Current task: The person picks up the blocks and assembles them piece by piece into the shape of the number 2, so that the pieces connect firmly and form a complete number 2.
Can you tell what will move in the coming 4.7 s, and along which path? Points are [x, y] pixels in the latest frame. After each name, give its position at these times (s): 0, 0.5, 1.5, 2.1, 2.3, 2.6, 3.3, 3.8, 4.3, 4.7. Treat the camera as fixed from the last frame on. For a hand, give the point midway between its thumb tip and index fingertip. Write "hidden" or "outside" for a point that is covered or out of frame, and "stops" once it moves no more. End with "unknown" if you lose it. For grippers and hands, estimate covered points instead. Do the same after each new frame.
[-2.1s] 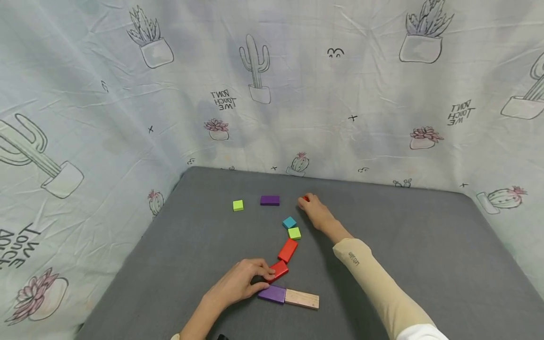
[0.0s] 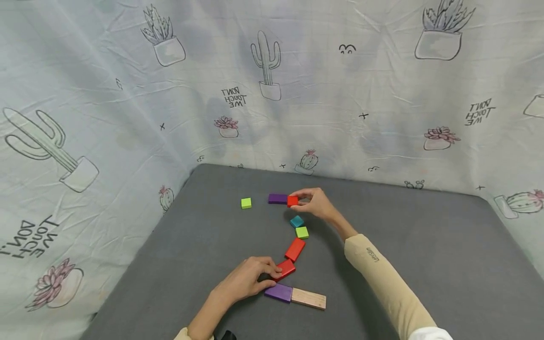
small red square block: [292, 201] [287, 209] [284, 215] stops
dark purple rectangular block: [278, 198] [278, 198] [278, 198] [278, 198] [278, 198] [278, 198] [278, 198] [277, 198] [289, 193] [295, 191]
right hand: [288, 204] [284, 213] [280, 218] [279, 218] [280, 218] [281, 215] [282, 197] [279, 199] [289, 195] [295, 194]

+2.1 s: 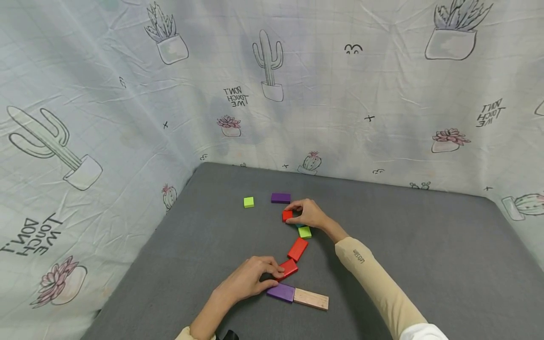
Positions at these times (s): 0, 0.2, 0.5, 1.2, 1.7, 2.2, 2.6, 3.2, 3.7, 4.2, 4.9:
dark purple rectangular block: [280, 198] [280, 198] [280, 198] [280, 198] [281, 198] [293, 192] [298, 191] [286, 197] [277, 203] [269, 210] [265, 222]
right hand: [283, 218] [283, 218] [284, 214] [285, 197] [282, 198] [292, 195] [299, 194] [287, 200] [277, 206] [268, 213] [264, 224]

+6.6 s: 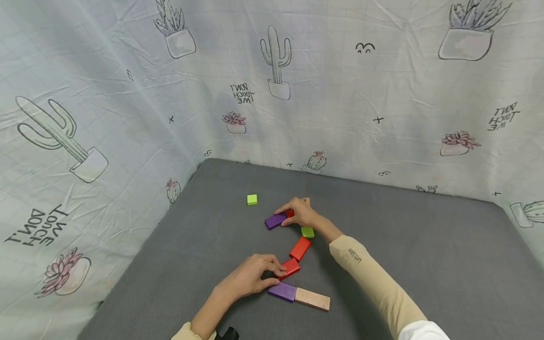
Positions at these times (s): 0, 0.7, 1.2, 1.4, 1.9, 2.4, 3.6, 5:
small lime green square block: [252, 199] [252, 199] [252, 199] [250, 205] [255, 201] [260, 204] [259, 227] [260, 235]
right hand: [275, 221] [261, 197] [244, 204] [245, 207] [250, 202] [255, 207] [256, 228] [255, 235]

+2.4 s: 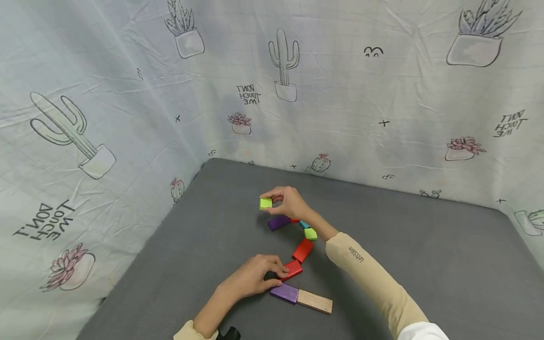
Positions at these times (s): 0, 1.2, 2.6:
small lime green square block: [266, 203] [265, 226] [265, 233]
right hand: [260, 206] [262, 227] [260, 234]

